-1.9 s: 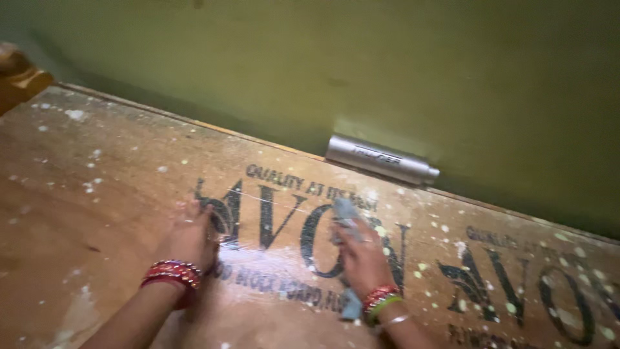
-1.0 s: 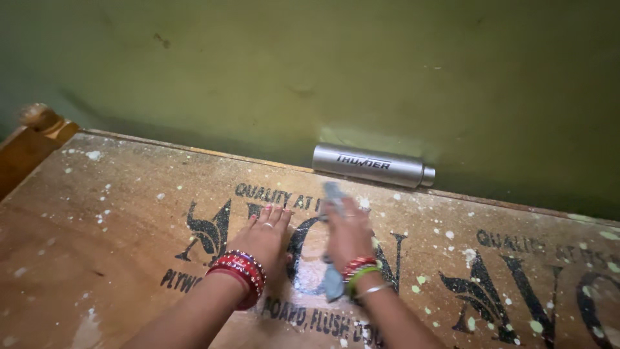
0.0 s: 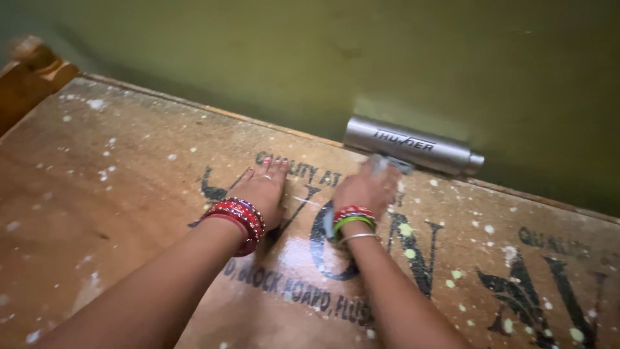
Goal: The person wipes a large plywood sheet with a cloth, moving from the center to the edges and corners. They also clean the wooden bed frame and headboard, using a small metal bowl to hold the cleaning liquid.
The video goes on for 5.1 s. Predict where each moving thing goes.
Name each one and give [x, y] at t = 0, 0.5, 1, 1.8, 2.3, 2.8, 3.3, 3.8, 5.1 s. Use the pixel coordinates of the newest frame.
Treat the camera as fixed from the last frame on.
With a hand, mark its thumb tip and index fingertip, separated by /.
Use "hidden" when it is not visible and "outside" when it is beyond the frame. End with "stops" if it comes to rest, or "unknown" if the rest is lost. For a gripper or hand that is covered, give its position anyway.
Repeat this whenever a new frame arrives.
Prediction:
grey-blue cloth: [380, 173] [171, 286] [308, 197] [190, 251] outside outside [173, 310] outside outside
left hand: [281, 208]/[282, 162] [148, 272]/[148, 224] outside/[29, 319] outside outside outside outside outside outside
right hand: [354, 177]/[375, 156] [177, 321]/[167, 309] [292, 209]/[307, 175] [199, 267]/[192, 241] outside outside/[80, 348] [168, 338]/[162, 291] outside outside

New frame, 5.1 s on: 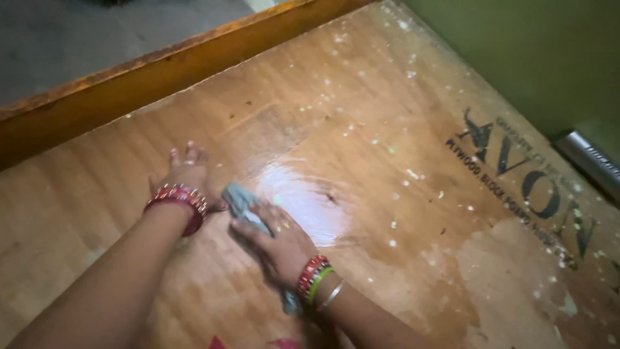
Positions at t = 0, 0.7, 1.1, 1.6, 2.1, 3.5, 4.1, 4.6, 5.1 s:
grey-blue cloth: [245, 208] [546, 288] [556, 268] [513, 238] [562, 230] [503, 275] [550, 285] [368, 333] [428, 260]
left hand: [226, 209]/[202, 145] [435, 254]/[434, 204] [456, 275]/[456, 209] [460, 269]/[460, 203] [454, 266]/[453, 207] [432, 267]/[433, 233] [346, 323]/[346, 285] outside/[275, 313] outside
right hand: [264, 248]/[236, 219] [535, 307]/[551, 282] [536, 279]/[538, 262] [510, 262]/[514, 239] [545, 238]/[553, 221] [492, 307]/[491, 283] [533, 292]/[551, 271] outside [417, 282]/[425, 254]

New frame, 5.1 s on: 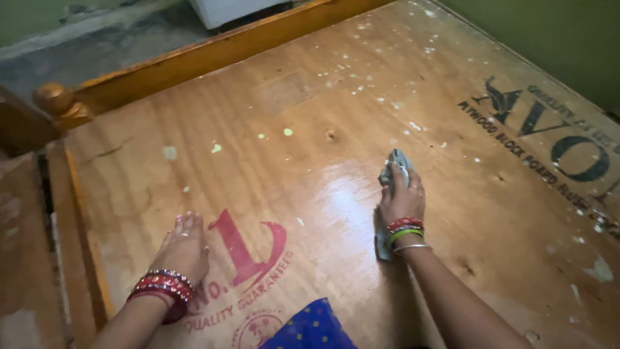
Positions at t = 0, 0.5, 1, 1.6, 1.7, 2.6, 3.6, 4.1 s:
grey-blue cloth: [395, 170] [214, 253] [471, 217] [437, 237] [498, 262] [338, 182] [306, 181] [307, 197]
left hand: [205, 245]/[196, 214] [204, 255]/[195, 217] [250, 248]/[248, 214] [345, 249]/[360, 222] [358, 255]/[366, 224] [273, 232]/[285, 192] [245, 203]/[262, 176] [242, 222]/[257, 185]
right hand: [385, 189]/[392, 163] [238, 287]/[207, 262] [453, 226]/[466, 201] [434, 269]/[431, 237] [491, 290]/[494, 259] [325, 219]/[328, 182] [291, 223]/[301, 180] [282, 232]/[298, 195]

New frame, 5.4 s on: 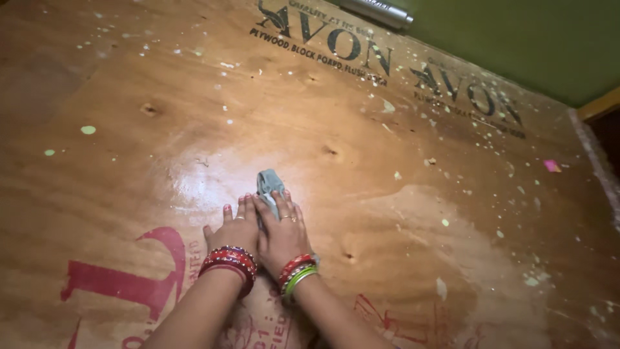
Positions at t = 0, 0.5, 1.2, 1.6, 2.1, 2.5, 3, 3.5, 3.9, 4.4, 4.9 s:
grey-blue cloth: [270, 191] [418, 212] [319, 179] [464, 225] [441, 251] [560, 284] [478, 224] [492, 199] [445, 217] [548, 284] [499, 301]
left hand: [264, 255]/[251, 184] [269, 270]/[256, 196] [272, 270]/[256, 196] [268, 265]/[259, 196] [395, 260]/[392, 217] [429, 259]/[424, 201] [427, 257]/[419, 198] [420, 255]/[421, 197] [420, 256]/[412, 199] [428, 275]/[421, 223] [484, 305]/[485, 257]
right hand: [263, 227]/[258, 192] [403, 226]/[418, 201] [324, 210]/[311, 179] [447, 240]/[460, 214] [441, 287]/[438, 252] [541, 294]/[559, 275] [480, 248]/[482, 227] [471, 212]/[488, 198] [453, 247]/[440, 220] [527, 297]/[540, 276] [498, 334]/[496, 301]

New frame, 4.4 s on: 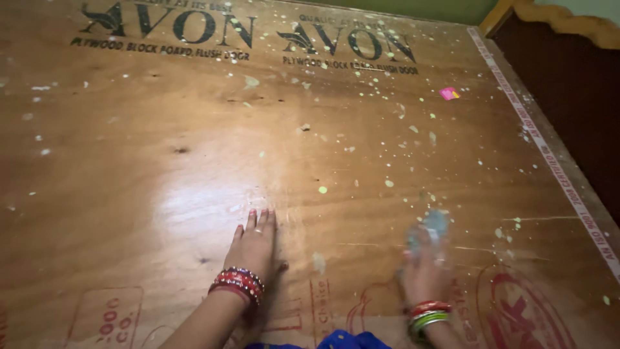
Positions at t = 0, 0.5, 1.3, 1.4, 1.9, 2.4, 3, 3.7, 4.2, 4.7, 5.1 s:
grey-blue cloth: [428, 233] [365, 269] outside outside outside outside [596, 347] outside outside outside [544, 347]
small dark green cone tube: hidden hidden outside outside outside outside [582, 334] [559, 335] stops
left hand: [284, 264]/[269, 210] [337, 282]/[332, 229] [501, 322]/[519, 291] outside/[529, 308] outside/[603, 336] outside/[608, 345] outside outside outside outside [461, 337]/[469, 298]
right hand: [412, 252]/[421, 227] [367, 305]/[359, 271] outside/[467, 347] outside outside outside outside outside outside outside outside/[519, 346]

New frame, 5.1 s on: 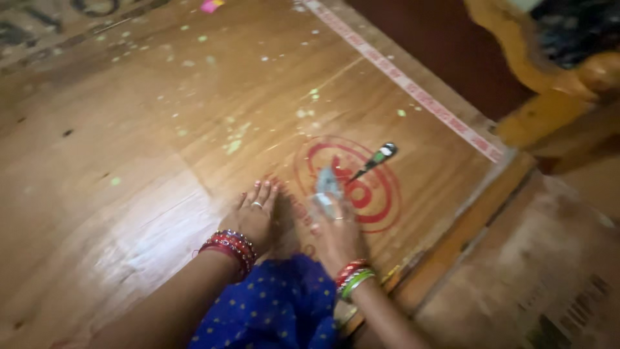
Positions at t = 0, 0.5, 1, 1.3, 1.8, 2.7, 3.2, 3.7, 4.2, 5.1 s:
grey-blue cloth: [328, 189] [269, 157] [78, 231] outside outside outside outside outside outside outside
left hand: [275, 224]/[273, 188] [139, 273]/[128, 241] outside outside outside outside outside outside outside outside
right hand: [316, 227]/[312, 201] [273, 174]/[259, 152] [90, 263]/[64, 244] outside outside outside outside outside outside outside

